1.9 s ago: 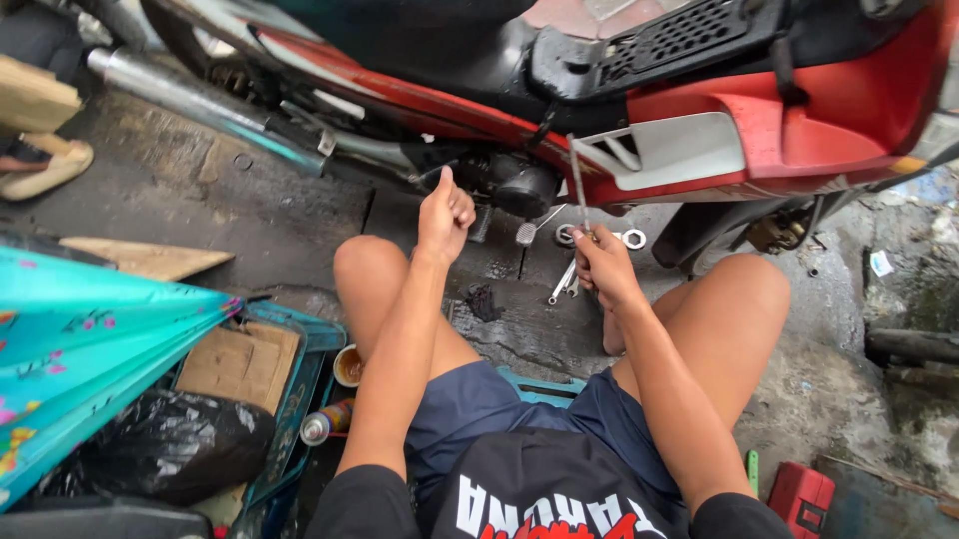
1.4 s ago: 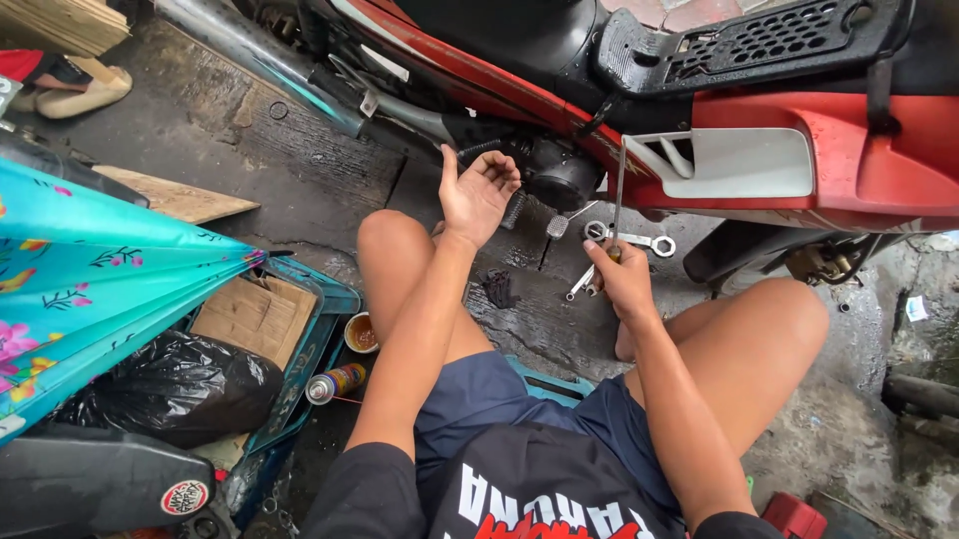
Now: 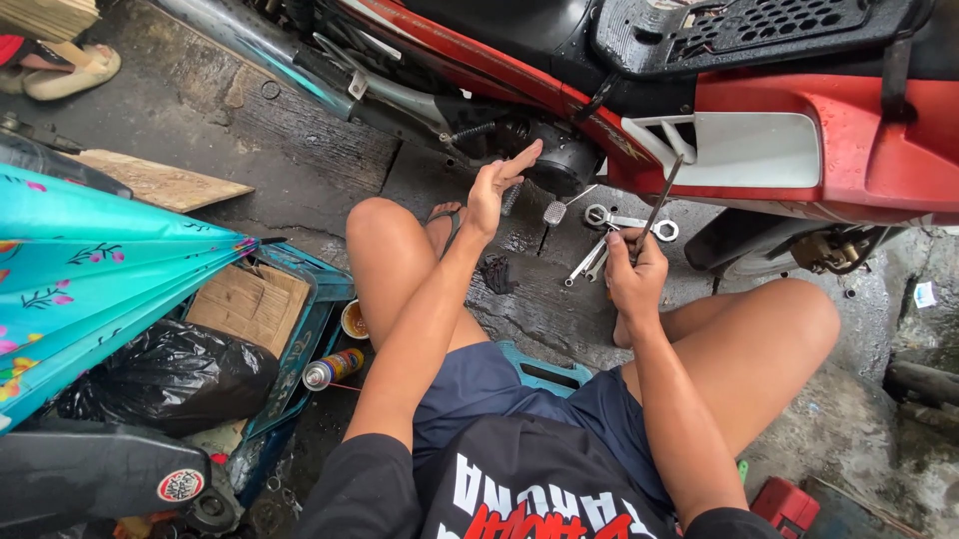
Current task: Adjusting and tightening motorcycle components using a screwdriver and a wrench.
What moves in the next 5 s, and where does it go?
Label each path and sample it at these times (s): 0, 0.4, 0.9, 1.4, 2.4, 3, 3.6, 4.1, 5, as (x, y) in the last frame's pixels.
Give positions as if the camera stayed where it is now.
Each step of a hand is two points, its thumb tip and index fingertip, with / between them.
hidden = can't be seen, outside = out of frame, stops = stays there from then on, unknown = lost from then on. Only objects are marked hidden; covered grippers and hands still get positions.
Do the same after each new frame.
long screwdriver with yellow handle: (647, 225) (656, 225) (651, 222) (639, 221) (619, 217) (626, 217) (615, 220) (628, 220) (604, 226)
left hand: (501, 162)/(540, 144) (528, 162)/(542, 150) (543, 188)/(530, 177) (472, 141)/(546, 152) (529, 169)/(538, 153) (546, 171)/(543, 146) (520, 180)/(528, 158) (522, 172)/(531, 151) (572, 249)/(571, 235)
right hand: (616, 236)/(607, 239) (621, 239)/(613, 243) (616, 236)/(611, 241) (604, 239)/(605, 241) (601, 243)/(602, 234) (606, 247)/(607, 236) (599, 247)/(599, 237) (602, 243)/(603, 239) (576, 248)/(580, 239)

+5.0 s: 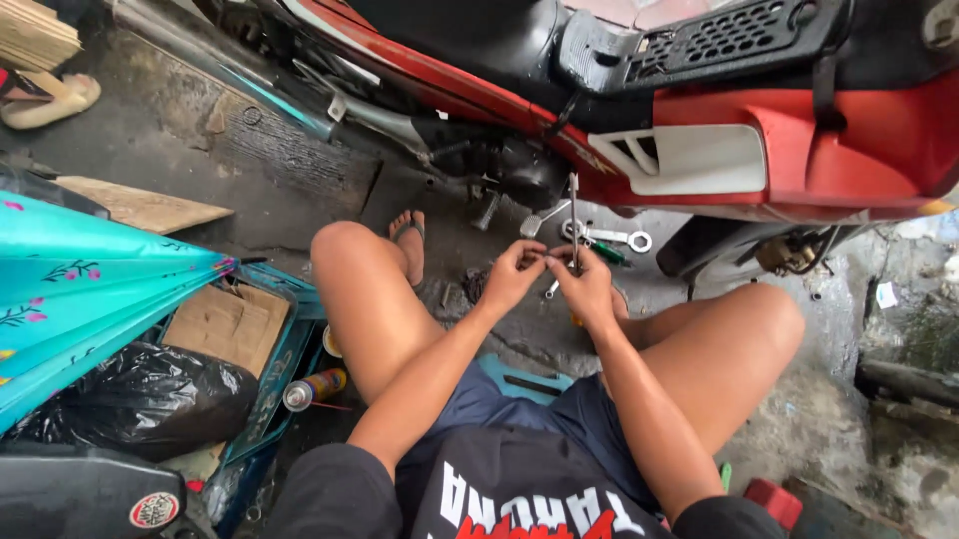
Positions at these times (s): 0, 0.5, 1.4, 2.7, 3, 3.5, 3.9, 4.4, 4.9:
long screwdriver with yellow handle: (574, 240) (573, 248) (567, 252) (546, 256) (563, 245) (562, 252) (520, 274) (496, 264) (535, 255)
left hand: (545, 263)/(544, 250) (548, 270)/(541, 254) (549, 280)/(540, 250) (526, 262)/(511, 233) (521, 251)/(510, 231) (528, 256)/(528, 246) (518, 250)/(523, 254) (480, 234)/(495, 232) (540, 257)/(542, 255)
right hand: (548, 261)/(552, 252) (552, 267)/(558, 262) (554, 284)/(560, 276) (530, 275)/(537, 275) (542, 263)/(545, 263) (549, 256)/(545, 262) (518, 282)/(506, 289) (512, 294)/(501, 292) (540, 274)/(531, 277)

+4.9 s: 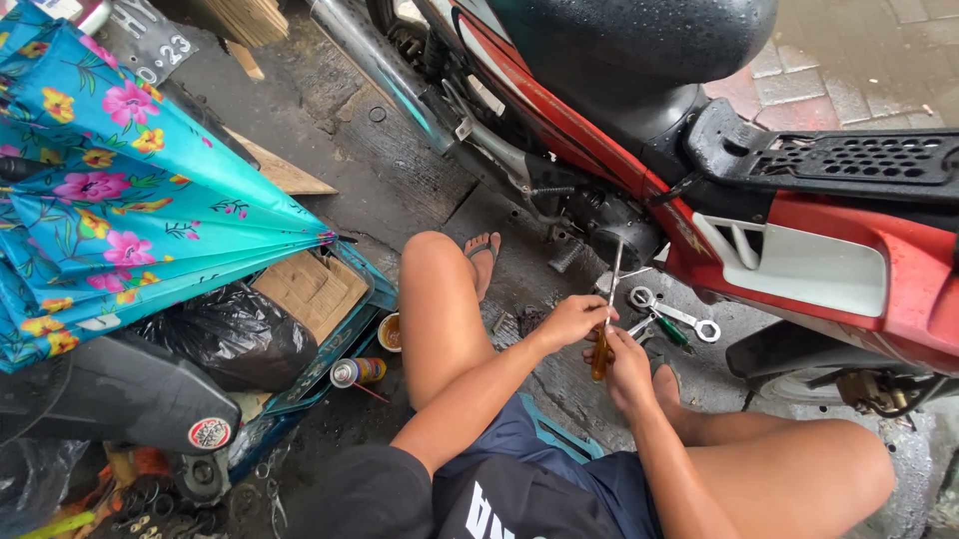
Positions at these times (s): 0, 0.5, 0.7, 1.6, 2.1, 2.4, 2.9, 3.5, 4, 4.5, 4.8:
long screwdriver with yellow handle: (610, 308) (629, 312) (618, 305) (594, 302) (587, 306) (611, 354) (584, 325) (541, 316) (573, 305) (578, 317) (595, 326)
left hand: (615, 312)/(616, 311) (615, 285)/(619, 274) (608, 291)/(606, 276) (581, 259)/(599, 265) (558, 245)/(574, 244) (623, 302)/(628, 309) (582, 271)/(581, 263) (545, 247)/(551, 246) (581, 280)/(589, 277) (592, 296)/(600, 302) (609, 320)/(612, 338)
right hand: (609, 328)/(598, 329) (618, 330)/(614, 318) (608, 335)/(607, 316) (590, 352)/(610, 343) (606, 345)/(601, 339) (605, 338)/(591, 350) (587, 339)/(573, 340) (537, 364)/(538, 345) (555, 357)/(562, 343) (556, 361)/(559, 358) (567, 356)/(574, 345)

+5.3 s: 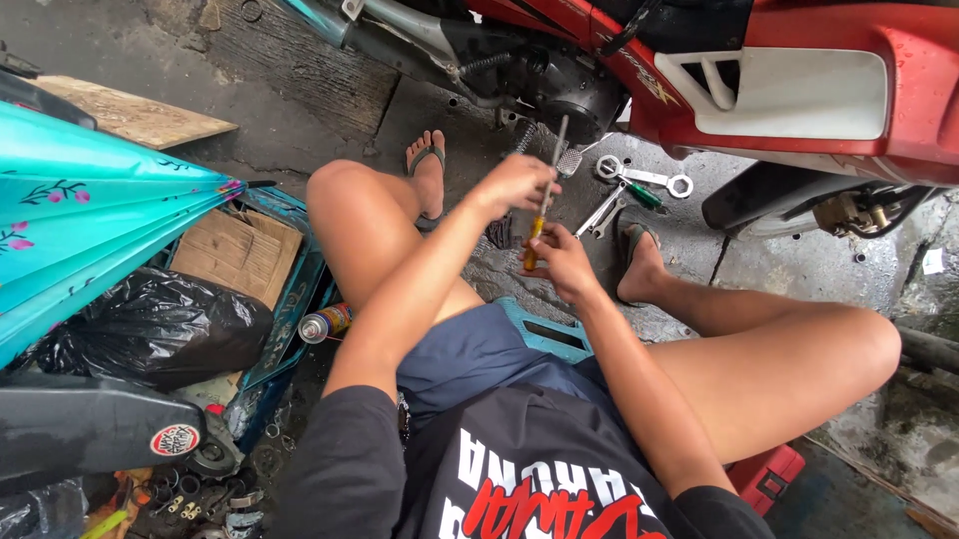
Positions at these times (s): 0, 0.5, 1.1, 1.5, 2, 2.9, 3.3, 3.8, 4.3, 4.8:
long screwdriver with yellow handle: (545, 198) (525, 195) (729, 137) (844, 168) (847, 186) (787, 188) (714, 183) (698, 138) stops
left hand: (557, 169)/(556, 172) (502, 106)/(499, 101) (556, 95)/(557, 86) (605, 145)/(608, 136) (619, 188)/(626, 183) (633, 142)/(624, 187) (627, 151)/(632, 152) (636, 137)/(631, 134) (635, 134)/(629, 130) (617, 116)/(634, 116)
right hand: (532, 240)/(536, 228) (512, 229)/(511, 220) (669, 185)/(691, 167) (780, 219)/(779, 192) (814, 241)/(807, 215) (766, 233)/(756, 214) (707, 220)/(695, 209) (676, 178)/(667, 165) (676, 171)/(668, 159) (673, 169)/(665, 159)

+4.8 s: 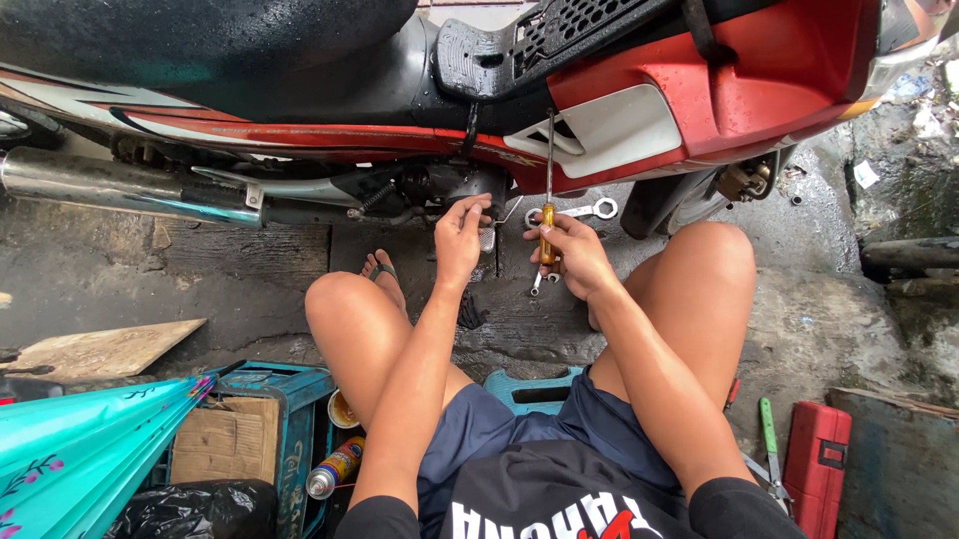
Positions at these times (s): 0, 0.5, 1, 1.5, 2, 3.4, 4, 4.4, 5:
left hand: (476, 208)/(489, 202) (474, 214)/(488, 200) (477, 214)/(490, 199) (477, 215)/(489, 199) (479, 215)/(489, 200) (494, 221)/(503, 213) stops
right hand: (544, 227)/(537, 219) (545, 227)/(538, 218) (542, 228)/(538, 219) (538, 230)/(544, 219) (546, 229)/(531, 217) (542, 226)/(523, 216) (533, 221)/(519, 208) (531, 220)/(519, 209) (560, 187)/(529, 190)

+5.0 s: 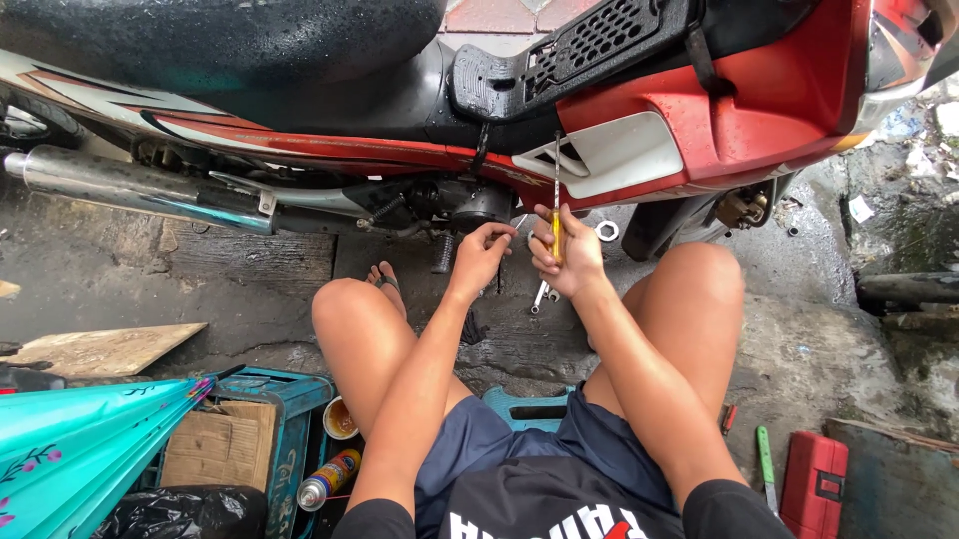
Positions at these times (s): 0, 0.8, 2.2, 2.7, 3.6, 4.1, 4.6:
long screwdriver with yellow handle: (556, 198) (550, 196) outside outside outside stops
left hand: (506, 239)/(514, 232) (494, 230)/(504, 225) (545, 47)/(528, 18) (515, 47)/(502, 23) (549, 55)/(542, 12) (545, 58)/(537, 16) (539, 60)/(531, 22)
right hand: (567, 205)/(537, 207) (553, 203)/(537, 204) (579, 11)/(585, 1) (570, 19)/(559, 0) (599, 17)/(585, 1) (596, 17)/outside (588, 17)/(581, 3)

